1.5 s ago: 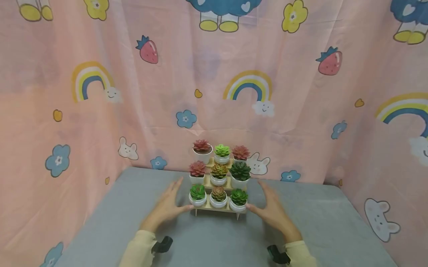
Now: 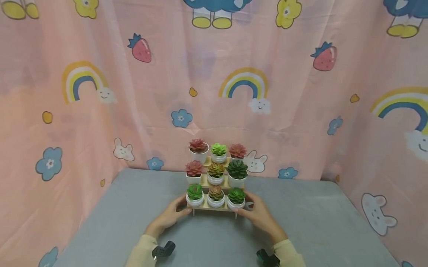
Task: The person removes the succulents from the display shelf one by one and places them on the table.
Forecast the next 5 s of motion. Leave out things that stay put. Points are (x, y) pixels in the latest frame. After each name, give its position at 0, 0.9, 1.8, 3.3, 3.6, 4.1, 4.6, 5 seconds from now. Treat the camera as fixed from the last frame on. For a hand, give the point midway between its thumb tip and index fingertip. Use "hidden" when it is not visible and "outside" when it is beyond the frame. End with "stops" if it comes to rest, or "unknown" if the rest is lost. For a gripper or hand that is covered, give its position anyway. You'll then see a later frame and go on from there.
spiky green succulent in round white pot: (235, 199) (248, 199) (267, 190) (264, 200) stops
right hand: (242, 198) (254, 199) (272, 189) (273, 190) (267, 188) (243, 196) (227, 197) (223, 196)

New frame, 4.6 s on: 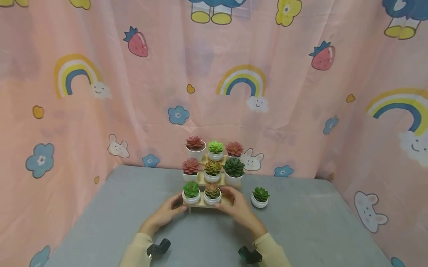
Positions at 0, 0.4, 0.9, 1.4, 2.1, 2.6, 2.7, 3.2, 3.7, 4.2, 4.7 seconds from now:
orange-brown succulent in round white pot: (212, 194) (212, 195) (211, 196) (214, 200) (229, 204) (250, 195) (256, 193) (276, 190) (281, 197) (280, 201) (279, 202)
right hand: (223, 195) (219, 194) (217, 195) (219, 198) (235, 202) (256, 192) (261, 190) (281, 188) (287, 195) (286, 200) (285, 200)

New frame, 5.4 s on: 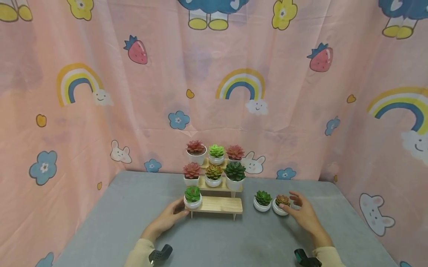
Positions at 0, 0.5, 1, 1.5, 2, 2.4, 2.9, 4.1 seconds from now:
broad-leaved green succulent in round white pot: (193, 197) (193, 197) (193, 197) (193, 197) (193, 197) (193, 197) (192, 198) (212, 206)
right hand: (289, 196) (276, 193) (259, 200) (249, 204) (230, 203) (211, 199) (201, 197) (217, 206)

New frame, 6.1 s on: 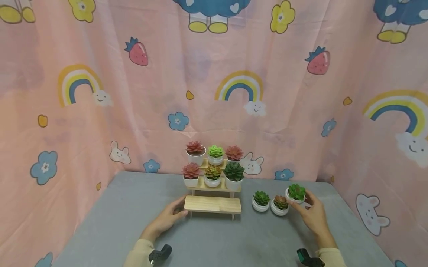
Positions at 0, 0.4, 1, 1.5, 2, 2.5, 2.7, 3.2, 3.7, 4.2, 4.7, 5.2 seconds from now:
broad-leaved green succulent in round white pot: (296, 195) (300, 198) (299, 206) stops
right hand: (301, 193) (304, 196) (304, 204) (304, 205) (306, 199) (303, 192) (299, 192) (272, 193) (253, 184) (245, 176) stops

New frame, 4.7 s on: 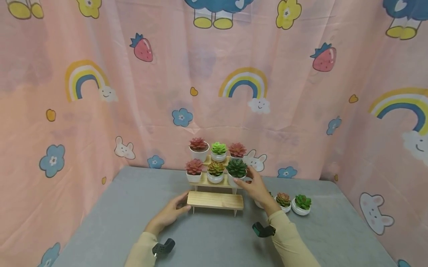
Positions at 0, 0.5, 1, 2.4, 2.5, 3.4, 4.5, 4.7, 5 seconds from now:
dark green succulent in tall white pot: (237, 172) (239, 174) (249, 184) (264, 211) (266, 211) hidden (269, 214) stops
right hand: (244, 170) (246, 171) (257, 180) (273, 207) (273, 207) unknown

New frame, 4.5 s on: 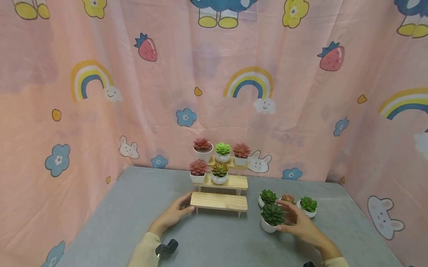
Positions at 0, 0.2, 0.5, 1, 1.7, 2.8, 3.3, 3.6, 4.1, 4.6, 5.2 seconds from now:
yellow-olive succulent in round white pot: (219, 173) (219, 173) (219, 173) (219, 173) (219, 173) (219, 172) (220, 173) (220, 173) (223, 176) (243, 184) (272, 194)
right hand: (281, 209) (283, 205) (286, 200) (270, 189) (239, 177) (229, 172) (226, 173) (226, 173) (229, 175) (250, 181) (277, 191)

